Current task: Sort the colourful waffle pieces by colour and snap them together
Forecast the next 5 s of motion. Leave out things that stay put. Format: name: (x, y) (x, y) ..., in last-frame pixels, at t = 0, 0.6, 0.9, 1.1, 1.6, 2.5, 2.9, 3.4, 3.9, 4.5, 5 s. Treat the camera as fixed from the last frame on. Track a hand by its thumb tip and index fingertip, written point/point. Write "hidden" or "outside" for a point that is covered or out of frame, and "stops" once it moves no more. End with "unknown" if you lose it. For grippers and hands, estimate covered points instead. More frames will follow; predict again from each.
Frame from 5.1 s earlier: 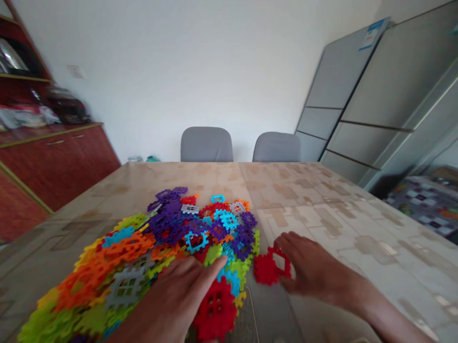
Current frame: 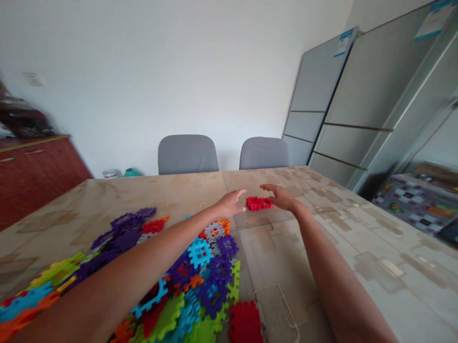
left hand: (249, 205)/(249, 198) outside/(56, 323) unknown
right hand: (259, 196)/(257, 190) outside/(145, 342) outside outside outside outside outside outside outside (182, 326)/(163, 312) (201, 299)/(185, 291)

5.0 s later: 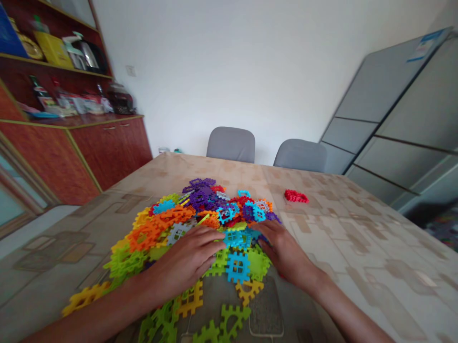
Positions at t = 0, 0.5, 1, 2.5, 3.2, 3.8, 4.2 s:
purple window waffle piece: hidden hidden (261, 241) (276, 299) (276, 299) (270, 315) hidden
purple window waffle piece: hidden hidden hidden (218, 214) (222, 211) (249, 294) (266, 315)
left hand: (216, 253)/(229, 252) (221, 218)/(230, 210) (231, 210)/(230, 204) (223, 221)/(232, 214) (227, 220)/(233, 209) (245, 310)/(263, 278) (264, 342)/(273, 281)
right hand: (261, 240)/(250, 233) (264, 248)/(253, 234) (266, 244)/(258, 231) (272, 265)/(254, 246) (285, 331)/(268, 284) (289, 311)/(270, 275) (287, 305)/(280, 292)

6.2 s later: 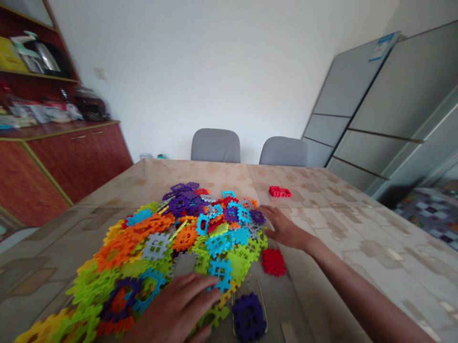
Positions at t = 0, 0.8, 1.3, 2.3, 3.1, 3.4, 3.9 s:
purple window waffle piece: (257, 217) (249, 300) (249, 314) hidden hidden hidden hidden
purple window waffle piece: (231, 214) (233, 214) (235, 211) (244, 292) (248, 310) stops
left hand: (208, 322)/(224, 299) (236, 218)/(237, 209) (237, 216)/(237, 205) (241, 283)/(254, 268) (158, 240)/(162, 229) (130, 249)/(143, 234) (113, 329)/(143, 294)
right hand: (267, 231)/(253, 212) outside/(231, 274) (255, 342)/(239, 284) (240, 333)/(234, 258) outside/(245, 280) (267, 336)/(238, 300) (261, 306)/(242, 294)

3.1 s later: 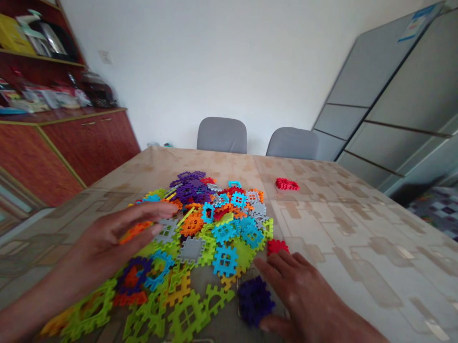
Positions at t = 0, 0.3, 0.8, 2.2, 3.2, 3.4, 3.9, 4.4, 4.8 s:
purple round-hole waffle piece: (134, 274) (134, 274) (130, 284) (280, 283) (289, 291) (289, 291) hidden hidden hidden
purple open-frame waffle piece: hidden hidden hidden hidden (188, 193) (191, 191) (268, 250) (289, 271) (280, 284)
left hand: (166, 225)/(170, 214) (140, 232)/(152, 218) (127, 302)/(153, 273) (185, 185)/(189, 178) (189, 202)/(195, 187) (192, 197)/(198, 183) (246, 260)/(266, 213) (214, 201)/(223, 192) (186, 204)/(201, 193)
right hand: (267, 327)/(250, 267) (271, 319)/(243, 285) (265, 292)/(247, 280) (298, 303)/(261, 265) (291, 274)/(273, 260) (279, 262)/(271, 261) (295, 283)/(254, 235) (295, 297)/(273, 253) (287, 285)/(274, 273)

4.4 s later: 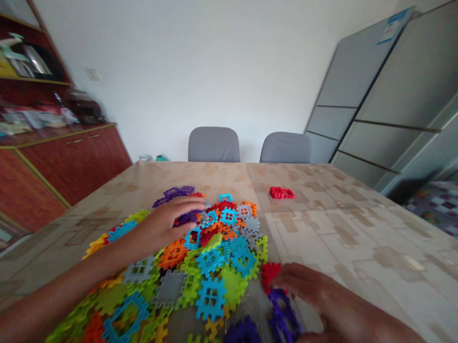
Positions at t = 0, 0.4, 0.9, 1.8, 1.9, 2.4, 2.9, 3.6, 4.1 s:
purple open-frame waffle piece: (284, 313) (278, 321) hidden hidden hidden hidden hidden hidden hidden
purple open-frame waffle piece: hidden (174, 219) (178, 209) (273, 317) (270, 318) (265, 292) (287, 333) stops
left hand: (198, 225)/(209, 212) (170, 228)/(187, 213) (183, 219)/(192, 201) (266, 321)/(268, 261) (268, 311)/(269, 269) (270, 289)/(266, 257) (197, 231)/(206, 212) unknown
right hand: outside/(264, 288) (286, 322)/(270, 306) (284, 326)/(272, 312) (274, 314)/(252, 285) (277, 303)/(255, 290) (265, 322)/(256, 277) outside/(269, 303) (292, 314)/(271, 294) (277, 287)/(265, 279)

